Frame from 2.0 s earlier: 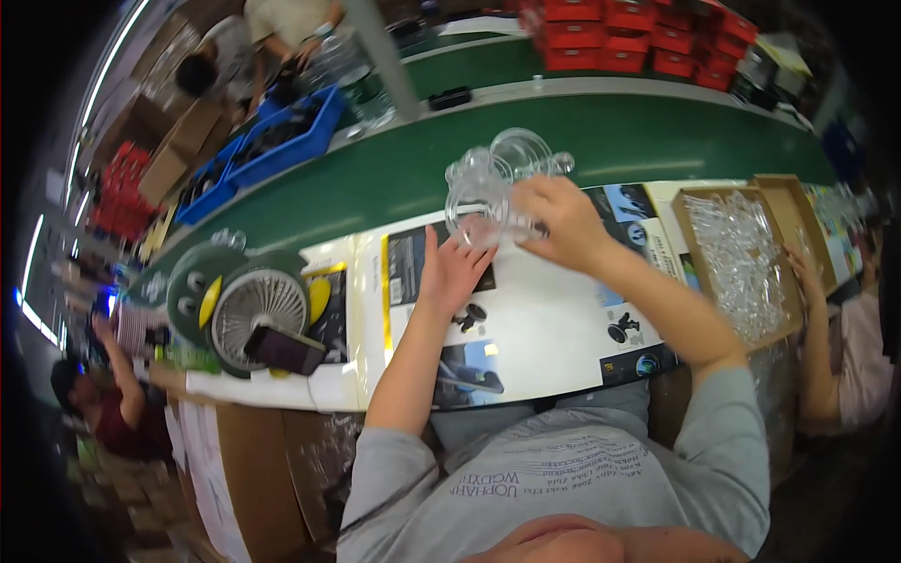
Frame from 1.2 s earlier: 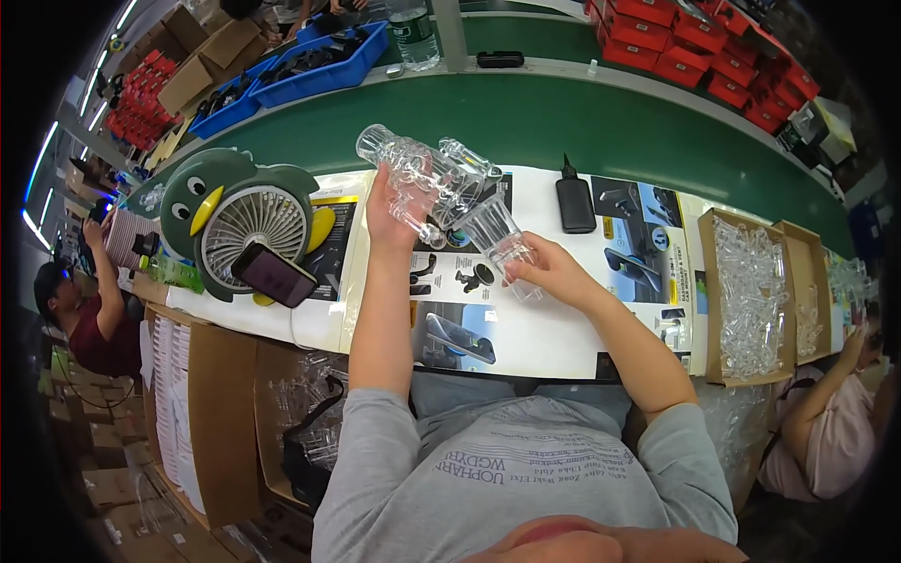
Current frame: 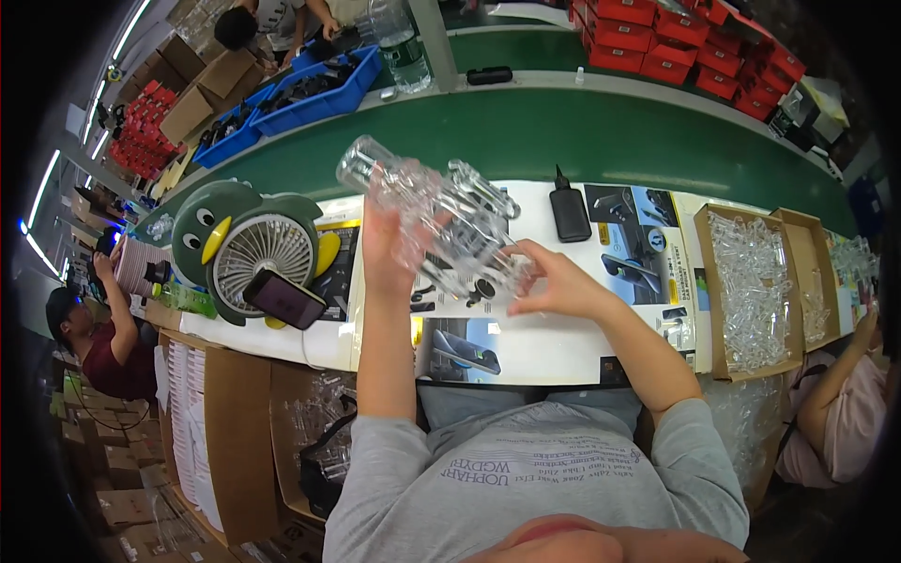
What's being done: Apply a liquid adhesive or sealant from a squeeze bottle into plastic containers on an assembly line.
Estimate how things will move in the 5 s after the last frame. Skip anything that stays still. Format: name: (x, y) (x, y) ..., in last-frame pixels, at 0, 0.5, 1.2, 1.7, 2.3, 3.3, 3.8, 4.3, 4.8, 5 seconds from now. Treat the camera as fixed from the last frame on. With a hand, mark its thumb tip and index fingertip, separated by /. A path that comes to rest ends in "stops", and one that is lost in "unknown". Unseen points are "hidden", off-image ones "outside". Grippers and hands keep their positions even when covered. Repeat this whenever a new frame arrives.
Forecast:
clear plastic cylindrical body with side tubes: (420, 204) (401, 438) (554, 275) (657, 265) (655, 247) hidden hidden (649, 247) stops
clear plastic tapered end piece: (496, 263) (516, 425) (559, 400) (593, 341) (589, 326) hidden hidden (585, 327) stops
left hand: (397, 211)/(392, 163) (359, 524)/(291, 398) (558, 374)/(518, 217) (419, 294)/(414, 251) (287, 300)/(270, 303) (299, 289)/(277, 296) (284, 310)/(282, 301) (282, 296)/(283, 291) stops
right hand: (513, 305)/(510, 262) (515, 430)/(506, 389) (559, 417)/(558, 340) (553, 351)/(560, 329) (552, 338)/(564, 329) unknown

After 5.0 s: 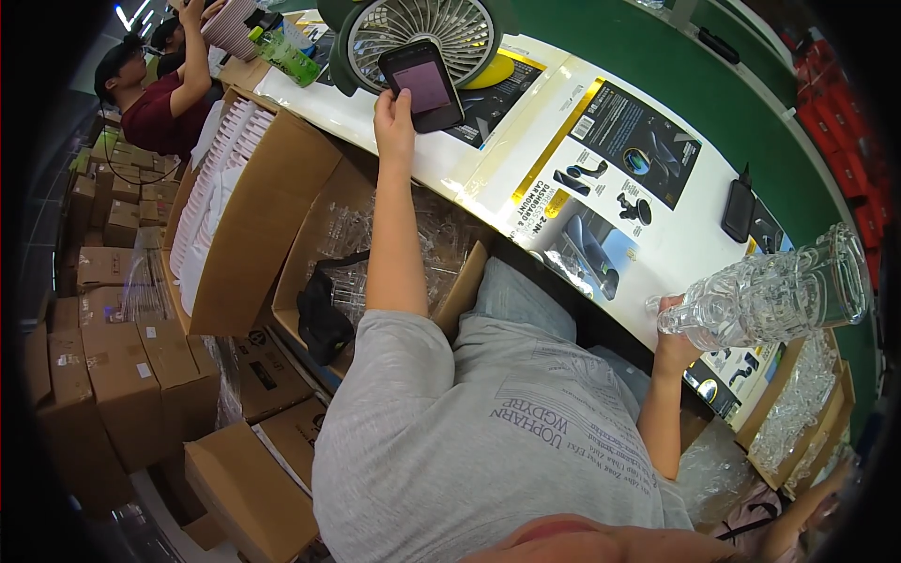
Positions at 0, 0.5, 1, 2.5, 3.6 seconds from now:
clear plastic cylindrical body with side tubes: (788, 293) (787, 292) (692, 301) (698, 306) (667, 47)
clear plastic tapered end piece: (697, 314) (695, 313) (642, 376) (629, 385) (575, 14)
left hand: (402, 89)/(408, 92) (385, 90)/(397, 95) (650, 357)/(709, 132) (694, 400)/(742, 235) (692, 84)/(721, 65)
right hand: (662, 299)/(678, 300) (661, 299)/(679, 299) (627, 379)/(674, 324) (605, 380)/(647, 330) (673, 330)/(682, 314)

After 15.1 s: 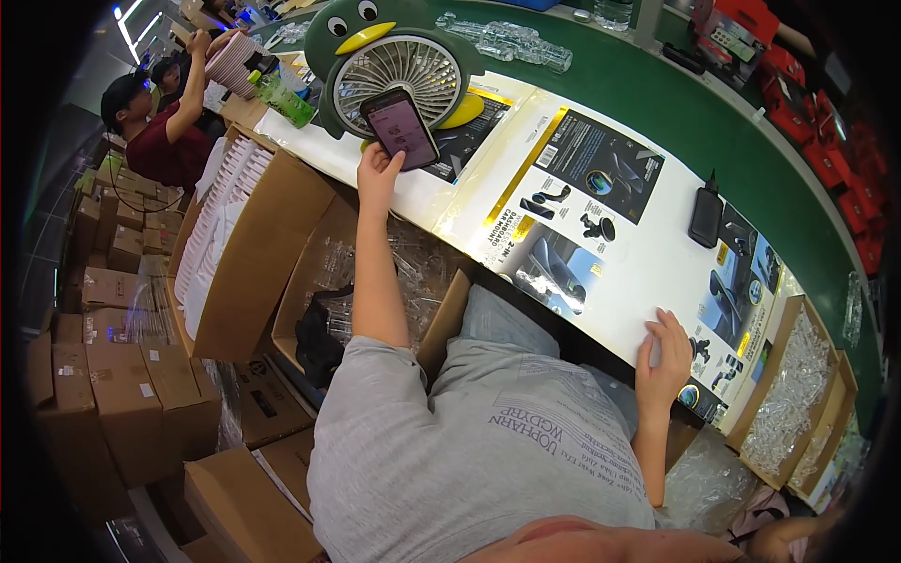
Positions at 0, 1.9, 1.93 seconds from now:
left hand: (397, 147)/(394, 144) (394, 294)/(381, 275) (396, 295)/(382, 274)

